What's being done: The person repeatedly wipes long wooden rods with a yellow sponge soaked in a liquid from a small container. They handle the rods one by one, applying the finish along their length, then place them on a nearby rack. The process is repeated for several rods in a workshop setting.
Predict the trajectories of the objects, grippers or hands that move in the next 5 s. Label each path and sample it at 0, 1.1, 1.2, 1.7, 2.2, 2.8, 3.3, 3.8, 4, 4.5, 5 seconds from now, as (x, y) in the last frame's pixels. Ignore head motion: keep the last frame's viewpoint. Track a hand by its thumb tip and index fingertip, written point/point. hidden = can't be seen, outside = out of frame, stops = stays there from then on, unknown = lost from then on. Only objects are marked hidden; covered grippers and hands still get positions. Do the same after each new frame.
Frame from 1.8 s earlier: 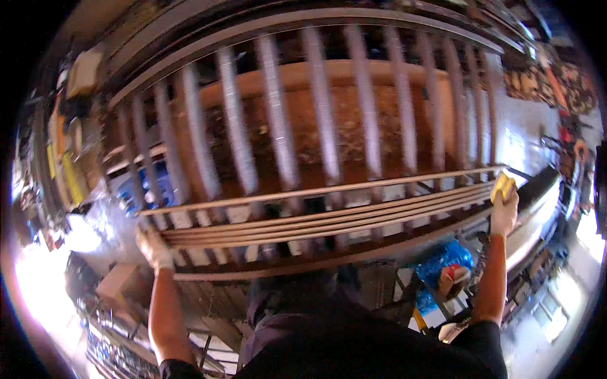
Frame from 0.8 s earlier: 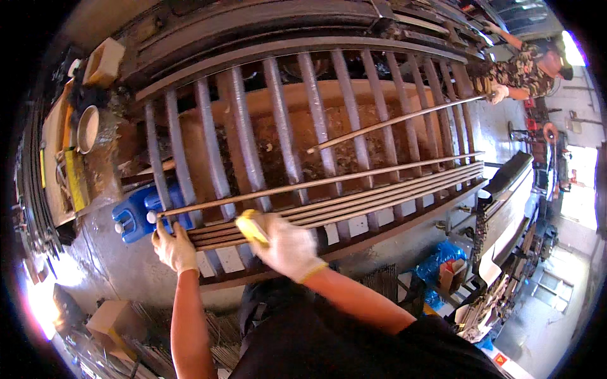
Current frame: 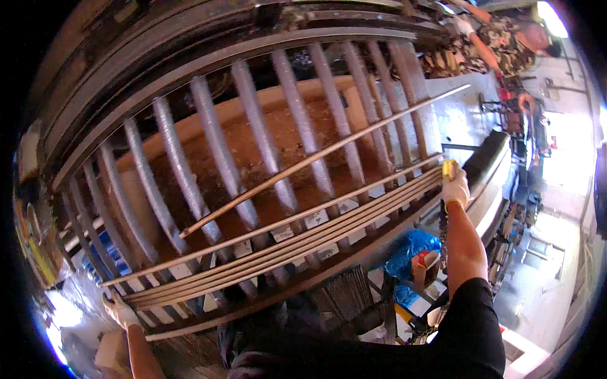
yellow sponge: (449, 171) (138, 294) (149, 292) (420, 189) (453, 171) (334, 229) (142, 292) (379, 215) (440, 182) (428, 192) (253, 261)
bundle of long rods: (308, 241) (254, 248) (266, 243) (303, 236) (293, 245) (240, 254) (258, 249) (303, 239) (301, 244) (273, 253) (232, 256)
left hand: (112, 291)/(102, 291) (118, 278)/(106, 276) (118, 278)/(106, 276) (110, 284)/(100, 281) (110, 292)/(104, 289) (121, 281)/(104, 280) (117, 279)/(101, 277) (110, 287)/(99, 283) (106, 287)/(95, 285) (119, 295)/(106, 292) (119, 275)/(103, 274)
right hand: (448, 174)/(458, 170) (145, 302)/(151, 293) (155, 299)/(161, 289) (417, 197)/(431, 188) (449, 176)/(462, 168) (331, 238)/(349, 228) (150, 300)/(153, 288) (377, 225)/(393, 210) (439, 188)/(450, 179) (426, 198)/(438, 190) (248, 268)/(265, 249)

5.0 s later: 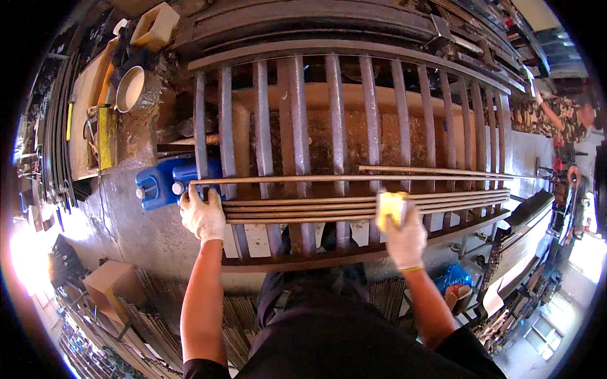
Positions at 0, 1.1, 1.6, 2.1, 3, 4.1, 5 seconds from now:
yellow sponge: (392, 209) (514, 196) (503, 197) (397, 204) (479, 198) (351, 177) (130, 140)
bundle of long rods: (356, 208) (388, 228) (365, 223) (355, 203) (386, 217) (331, 204) (338, 203)
left hand: (211, 192)/(189, 185) (181, 198)/(161, 197) (190, 209)/(170, 202) (211, 186)/(188, 181) (189, 193)/(173, 187) (214, 190)/(195, 185) (205, 194)/(203, 191)
right hand: (388, 214)/(405, 202) (510, 203)/(518, 200) (502, 202)/(507, 200) (395, 211)/(411, 200) (471, 209)/(482, 200) (364, 190)/(369, 172) (328, 236)/(325, 232)

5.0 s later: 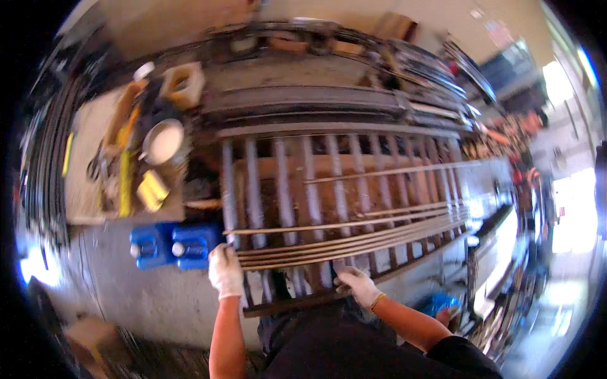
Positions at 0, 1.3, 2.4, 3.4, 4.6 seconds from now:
bundle of long rods: (346, 246) (455, 285) (488, 280) (483, 278) (490, 276)
left hand: (230, 249)/(226, 247) (206, 327)/(193, 319) (443, 303)/(435, 301) (435, 309)/(431, 306) (452, 299)/(447, 303)
right hand: (341, 273)/(335, 272) (438, 284)/(429, 280) (492, 272)/(490, 269) (485, 280)/(483, 280) (483, 280)/(486, 277)

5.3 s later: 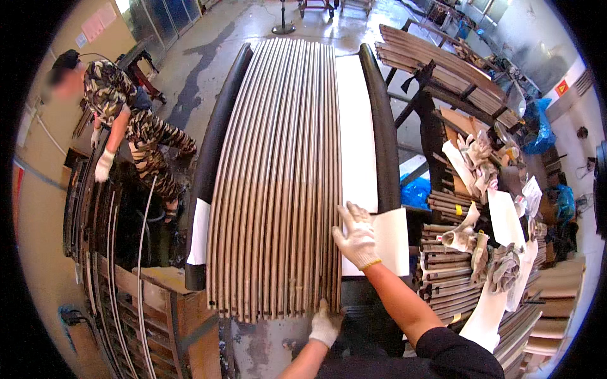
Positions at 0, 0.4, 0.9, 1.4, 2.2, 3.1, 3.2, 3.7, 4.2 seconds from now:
padded cart loaded with rods: (296, 156) (296, 156) (296, 156) (296, 156) (296, 156) (297, 166) (300, 165) (297, 165) (299, 172)
white paper sheet: (384, 242) (384, 242) (374, 244) (372, 243) (365, 242) (367, 245) (372, 257) stops
left hand: (321, 300)/(328, 298) (308, 318)/(312, 317) (206, 314)/(195, 310) (200, 237)/(189, 236) (197, 227)/(190, 232) (201, 224)/(188, 222) (205, 210)/(191, 208) (202, 204)/(196, 212) (201, 210)/(195, 219)
right hand: (336, 229)/(342, 205) (382, 268)/(401, 246) (371, 283)/(391, 264) (383, 268)/(404, 250) (392, 229)/(400, 231) (387, 195)/(408, 184) (389, 180)/(406, 177) (387, 171)/(399, 177) (391, 184)/(401, 192)

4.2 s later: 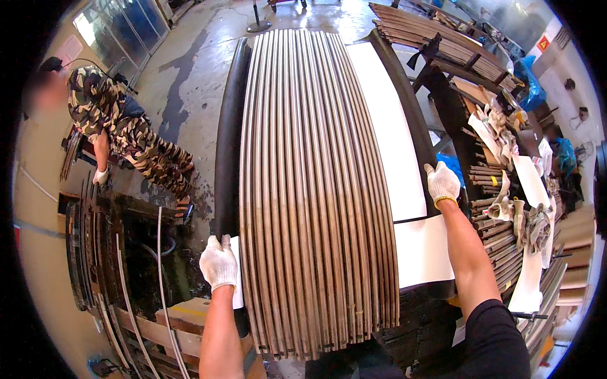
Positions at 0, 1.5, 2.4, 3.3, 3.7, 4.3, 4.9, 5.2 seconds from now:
padded cart loaded with rods: (327, 169) (330, 181) (334, 177) (335, 195) (333, 197) (332, 203) (318, 225) (292, 230)
left hand: (225, 235)/(219, 246) outside outside/(292, 374) outside/(297, 373) outside/(296, 375) outside outside outside
right hand: (428, 165)/(438, 172) (377, 318)/(371, 312) (373, 322)/(368, 315) (376, 321)/(373, 314) (376, 319)/(374, 314) (376, 320)/(374, 316) (379, 318)/(376, 312) (408, 297)/(395, 292)

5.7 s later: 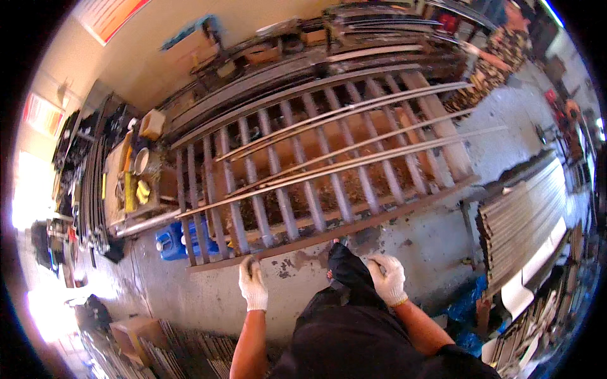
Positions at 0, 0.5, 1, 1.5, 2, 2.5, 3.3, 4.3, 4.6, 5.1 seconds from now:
bunch of long thin rods: (327, 170) (302, 179) (304, 193) (289, 209) (251, 212) (251, 203) (300, 190) (266, 216) (264, 218) (303, 213)
long thin rod: (341, 116) (341, 116) (341, 116) (340, 144) (289, 190) (288, 201) (325, 193) (290, 210) (278, 212) (318, 210)
long thin rod: (337, 111) (337, 111) (337, 111) (337, 111) (337, 111) (315, 150) (293, 168) (239, 171) stops
left hand: (254, 263)/(251, 257) (182, 230)/(172, 232) (188, 217)/(189, 221) (182, 220)/(185, 224) (193, 217)/(192, 221) (189, 212)/(189, 216) (207, 217)/(198, 207) (193, 219)/(187, 211) (188, 234)/(172, 233) (186, 229)/(186, 234)
right hand: (374, 260)/(374, 256) (322, 175)/(319, 160) (280, 199)/(284, 191) (310, 142)/(313, 138) (267, 168)/(270, 161) (298, 171)/(293, 144) (258, 199)/(258, 184) (266, 202)/(264, 181) (277, 231)/(272, 200) (265, 237)/(265, 211)

